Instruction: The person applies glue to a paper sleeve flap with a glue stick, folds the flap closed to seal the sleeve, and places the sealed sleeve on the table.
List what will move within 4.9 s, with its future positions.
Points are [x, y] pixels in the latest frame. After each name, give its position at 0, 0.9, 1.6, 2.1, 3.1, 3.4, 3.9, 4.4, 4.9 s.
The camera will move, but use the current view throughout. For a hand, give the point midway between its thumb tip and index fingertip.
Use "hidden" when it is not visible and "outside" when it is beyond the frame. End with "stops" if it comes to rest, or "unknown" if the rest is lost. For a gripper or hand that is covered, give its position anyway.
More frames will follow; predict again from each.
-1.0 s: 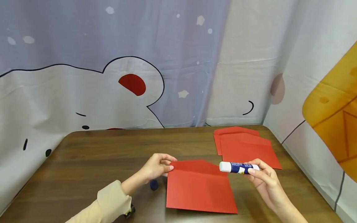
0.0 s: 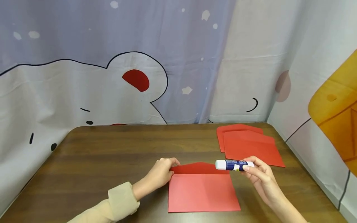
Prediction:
blue and white glue stick: [234, 165] [228, 164] [213, 168] [193, 168] [175, 174] [173, 174] [175, 174] [182, 174] [197, 175]
left hand: [176, 167] [177, 175] [189, 214] [189, 211] [185, 208] stops
right hand: [243, 164] [235, 163] [217, 161] [195, 162] [173, 170] [170, 171] [171, 171] [180, 171] [195, 171]

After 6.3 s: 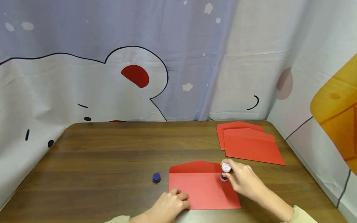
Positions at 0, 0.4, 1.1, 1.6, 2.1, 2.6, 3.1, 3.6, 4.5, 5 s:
blue and white glue stick: [225, 173] [211, 171] [185, 173] [172, 173] [180, 172] [173, 173] [198, 172] [219, 172] [232, 172] [218, 171]
right hand: [221, 169] [207, 168] [181, 170] [169, 171] [176, 169] [171, 170] [195, 169] [216, 169] [229, 169] [215, 168]

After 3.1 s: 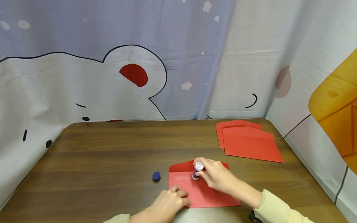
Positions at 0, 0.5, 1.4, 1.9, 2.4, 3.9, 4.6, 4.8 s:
blue and white glue stick: [197, 171] [218, 170] [231, 170] [218, 169] [196, 174] [200, 173] [170, 172] [173, 172]
right hand: [195, 168] [215, 167] [228, 167] [215, 166] [193, 170] [196, 171] [168, 170] [170, 169]

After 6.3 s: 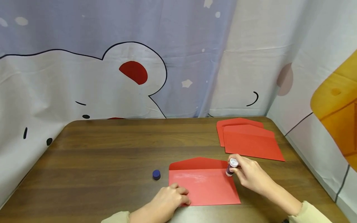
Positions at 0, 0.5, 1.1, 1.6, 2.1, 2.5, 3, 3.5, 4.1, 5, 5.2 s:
blue and white glue stick: [231, 167] [230, 168] [234, 168] [241, 166] [241, 168] [242, 165] [248, 163] [252, 163] [258, 159] stops
left hand: [186, 201] [186, 201] [186, 201] [191, 186] [198, 170] [197, 173] [197, 174] [197, 179] [198, 182] stops
right hand: [228, 164] [226, 165] [232, 162] [241, 160] [241, 162] [244, 160] [250, 160] [255, 159] [262, 156] stops

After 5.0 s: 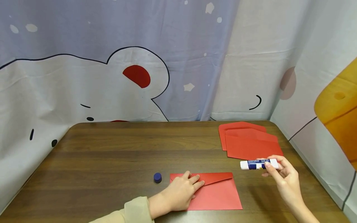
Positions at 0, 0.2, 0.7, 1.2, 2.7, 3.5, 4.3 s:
blue and white glue stick: [259, 164] [259, 165] [257, 162] [244, 158] [245, 162] stops
left hand: [200, 187] [199, 188] [198, 190] [201, 192] [200, 190] [199, 191] [207, 193]
right hand: [264, 161] [264, 162] [263, 161] [251, 159] [252, 162] [254, 162] [255, 162]

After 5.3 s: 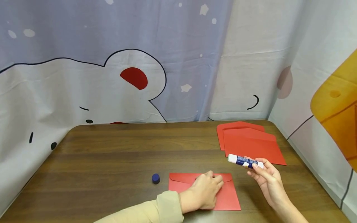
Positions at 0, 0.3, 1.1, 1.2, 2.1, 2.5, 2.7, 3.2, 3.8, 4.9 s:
left hand: [217, 188] [221, 187] [226, 188] [226, 188] [227, 187] [227, 187] [227, 187] [218, 191] [211, 188] [200, 192]

